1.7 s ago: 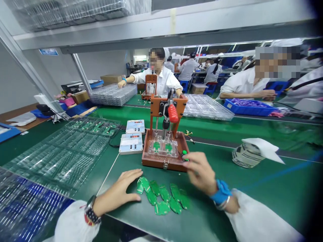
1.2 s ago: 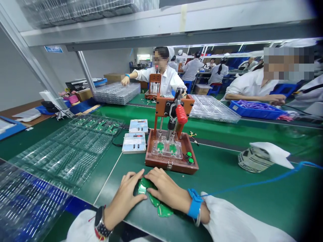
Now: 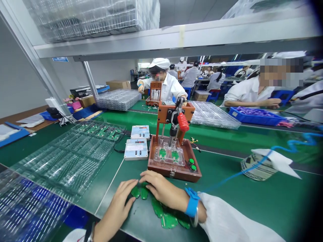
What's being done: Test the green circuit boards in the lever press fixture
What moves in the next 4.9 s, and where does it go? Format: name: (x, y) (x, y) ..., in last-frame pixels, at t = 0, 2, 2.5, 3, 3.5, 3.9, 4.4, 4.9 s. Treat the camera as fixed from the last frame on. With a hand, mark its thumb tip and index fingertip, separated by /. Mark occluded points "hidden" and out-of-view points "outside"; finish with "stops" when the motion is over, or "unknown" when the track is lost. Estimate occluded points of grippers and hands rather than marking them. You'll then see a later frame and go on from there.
green circuit board: (163, 153) hidden hidden hidden (206, 161) stops
green circuit board: (175, 155) hidden hidden hidden (214, 165) (212, 163) stops
green circuit board: (136, 192) hidden hidden (149, 174) (163, 153) stops
green circuit board: (144, 193) hidden hidden (157, 173) (172, 153) (175, 154) (179, 155) (181, 155)

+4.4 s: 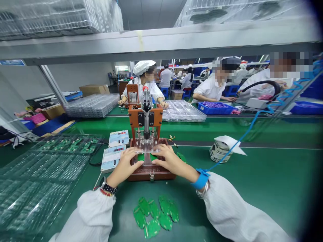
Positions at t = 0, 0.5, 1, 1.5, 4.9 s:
red-handled press lever: (145, 89) (145, 89) (146, 80) (149, 128) (148, 125)
left hand: (142, 161)/(143, 153) (133, 152)/(137, 148) (116, 149)/(119, 145) unknown
right hand: (151, 162)/(148, 155) (165, 131)/(161, 130) (139, 85)/(131, 73) (146, 137)/(135, 134) (191, 165)/(183, 160)

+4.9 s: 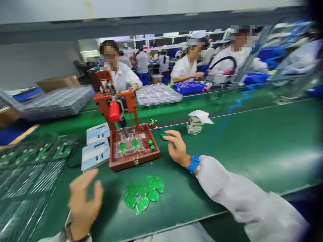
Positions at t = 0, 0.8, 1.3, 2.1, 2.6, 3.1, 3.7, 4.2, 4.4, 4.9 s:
red-handled press lever: (115, 111) (115, 111) (115, 111) (112, 112) (98, 58) (109, 71) stops
green circuit board: (123, 147) (123, 147) (123, 147) (123, 147) (123, 147) (123, 147) (124, 146) (132, 148) (163, 135) (164, 136)
green circuit board: (135, 143) (135, 143) (135, 143) (135, 143) (135, 143) (135, 143) (135, 146) (135, 148) (167, 135) (169, 137)
green circuit board: (129, 200) (127, 196) (125, 198) (122, 201) (124, 200) (125, 197) (117, 198) (108, 152) (115, 148) (117, 148)
green circuit board: (133, 190) (131, 189) (134, 190) (129, 192) (131, 192) (132, 189) (127, 188) (116, 149) (123, 145) (132, 143)
right hand: (170, 142)/(162, 140) (138, 196)/(132, 192) (140, 194)/(133, 193) (114, 124)/(104, 104) (85, 20)/(86, 48) (143, 121)/(141, 119) (123, 152)/(118, 148) (135, 154)/(127, 149) (164, 141)/(158, 136) (163, 138)/(159, 132)

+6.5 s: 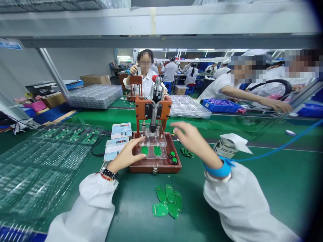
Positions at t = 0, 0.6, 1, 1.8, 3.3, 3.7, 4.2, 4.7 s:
red-handled press lever: (155, 79) (158, 125) (158, 128) (157, 127) (158, 57) (159, 95) (153, 125) (155, 126)
left hand: (145, 153)/(146, 138) (128, 149)/(126, 134) (128, 156)/(131, 135) (120, 157)/(122, 130) (160, 174)/(165, 158) (154, 186)/(163, 179) (126, 155)/(129, 133) (127, 156)/(129, 133)
right hand: (173, 129)/(167, 128) (159, 119)/(152, 121) (152, 126)/(148, 128) (151, 126)/(148, 127) (156, 37)/(146, 52) (155, 89)/(148, 94) (150, 126)/(147, 125) (150, 126)/(146, 125)

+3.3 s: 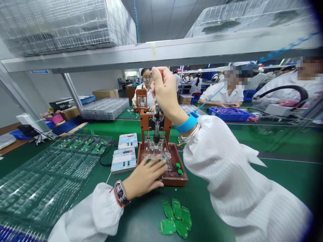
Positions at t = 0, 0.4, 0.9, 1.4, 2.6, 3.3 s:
red-handled press lever: (158, 78) (160, 109) (157, 136) (158, 137) (159, 135) (157, 127)
left hand: (165, 187)/(169, 169) (158, 198)/(167, 190) (132, 165)/(134, 143) (133, 167)/(135, 144) (123, 164)/(130, 141) (161, 232)/(166, 220)
right hand: (154, 68)/(148, 76) (154, 109)/(149, 111) (152, 138)/(149, 136) (152, 137)/(149, 136) (153, 139)/(150, 137) (169, 205)/(162, 203)

